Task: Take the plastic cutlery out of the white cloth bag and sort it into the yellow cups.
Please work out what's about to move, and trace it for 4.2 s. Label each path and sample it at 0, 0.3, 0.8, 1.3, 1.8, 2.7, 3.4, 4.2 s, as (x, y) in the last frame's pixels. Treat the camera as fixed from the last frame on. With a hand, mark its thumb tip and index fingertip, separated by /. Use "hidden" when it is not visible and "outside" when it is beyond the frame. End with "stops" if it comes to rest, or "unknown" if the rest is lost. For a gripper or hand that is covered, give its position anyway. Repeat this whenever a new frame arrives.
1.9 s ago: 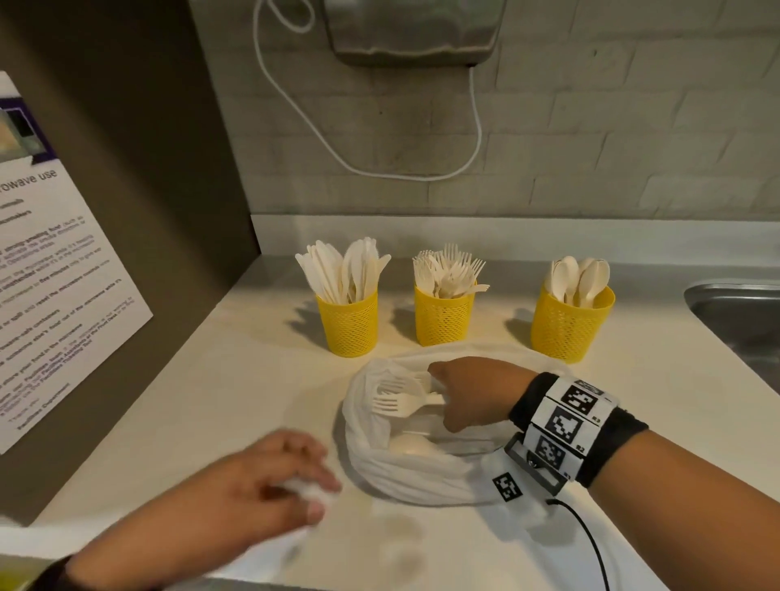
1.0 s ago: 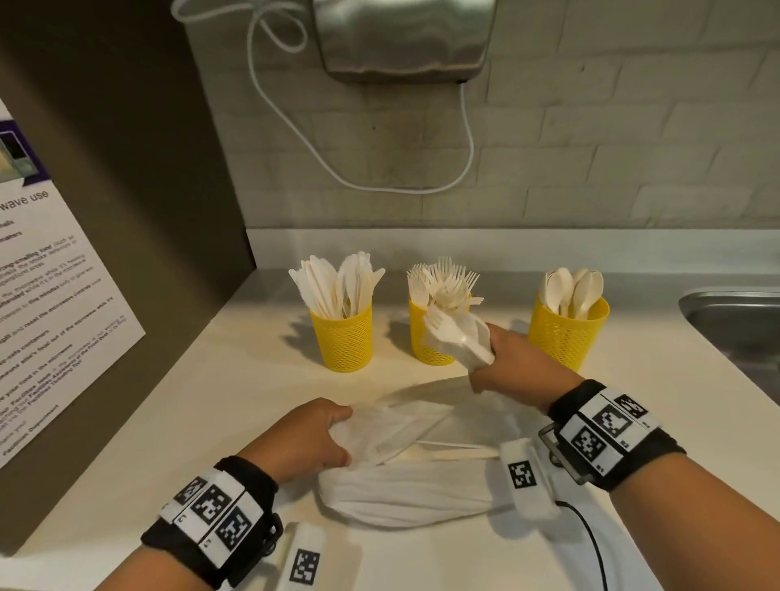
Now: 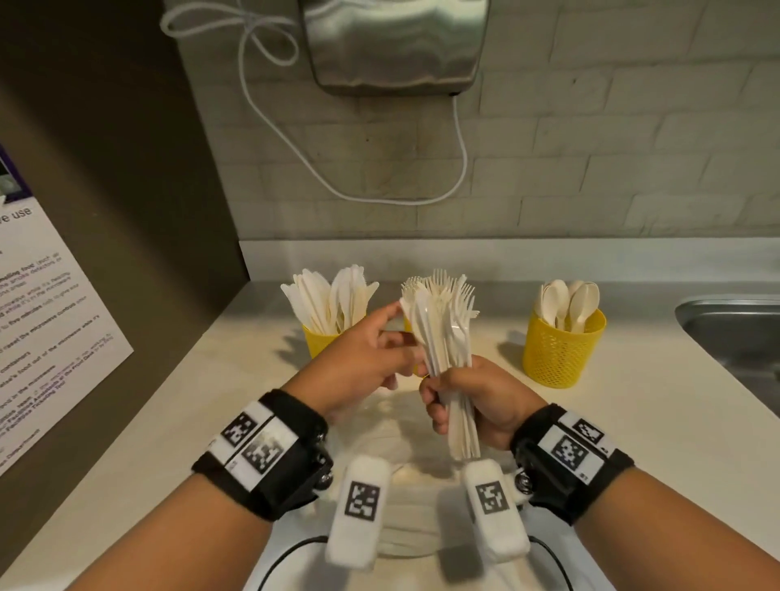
bunch of white plastic forks: (451, 372) (446, 387) (440, 397) (452, 392) (456, 390) (466, 388) (450, 382) (445, 391)
white plastic knife: hidden (414, 350) (406, 363) (307, 253) (343, 291) (327, 306) hidden hidden
left hand: (421, 350)/(420, 305) (425, 345)/(423, 340) (410, 338)/(406, 336) (278, 213)/(267, 192) (356, 284)/(356, 257) (323, 276)/(318, 265) (430, 354)/(437, 318) (461, 381)/(467, 326)
right hand: (430, 386)/(419, 373) (424, 397)/(408, 390) (410, 413)/(400, 400) (428, 399)/(422, 386) (434, 399)/(420, 382) (437, 382)/(440, 378) (431, 404)/(416, 392) (418, 418)/(420, 410)

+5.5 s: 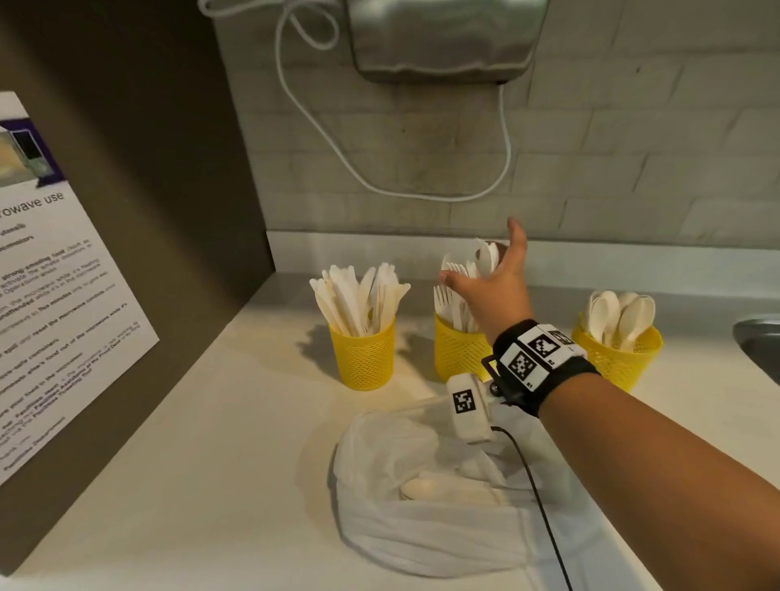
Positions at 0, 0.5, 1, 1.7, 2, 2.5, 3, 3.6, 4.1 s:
white cloth bag: (445, 490) (445, 490) (445, 490) (463, 539) (456, 535) (447, 539) (448, 544) (446, 499) (437, 495)
bunch of white plastic spoons: (451, 490) (451, 490) (445, 504) (437, 525) (457, 509) (440, 448) (467, 410) (462, 422) (473, 385)

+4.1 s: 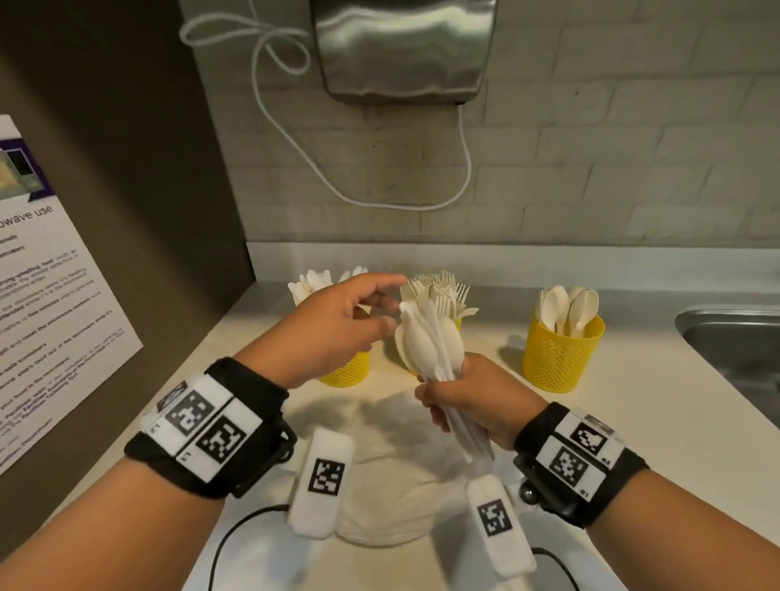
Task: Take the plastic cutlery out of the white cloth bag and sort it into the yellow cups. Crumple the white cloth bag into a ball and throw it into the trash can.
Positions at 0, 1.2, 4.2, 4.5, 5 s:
white cloth bag: (402, 469) (402, 469) (402, 469) (416, 472) (456, 442)
bunch of white plastic spoons: (441, 375) (422, 422) hidden hidden hidden
left hand: (396, 319)/(416, 278) (396, 338)/(401, 329) unknown
right hand: (415, 392)/(421, 383) (410, 445)/(389, 430) unknown

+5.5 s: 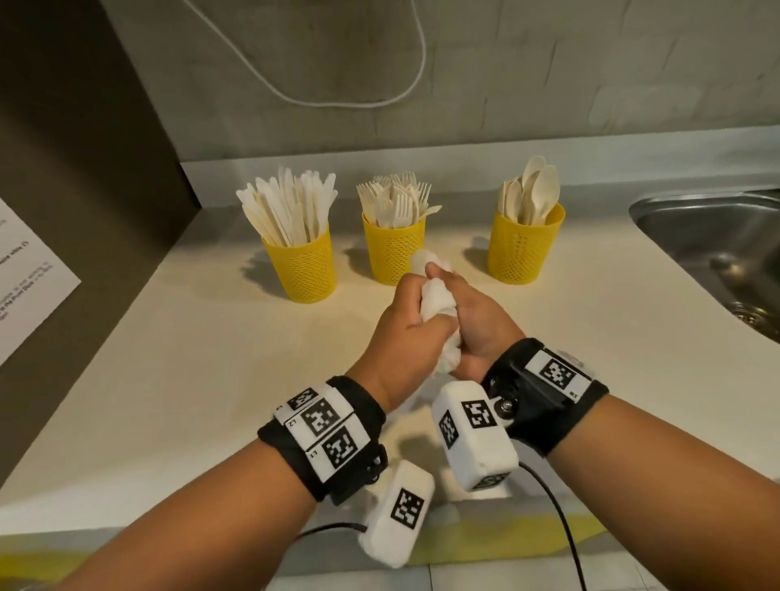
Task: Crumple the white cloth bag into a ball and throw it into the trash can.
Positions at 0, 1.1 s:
white cloth bag: (439, 314) outside
left hand: (457, 312)/(450, 291) outside
right hand: (425, 260)/(404, 269) outside

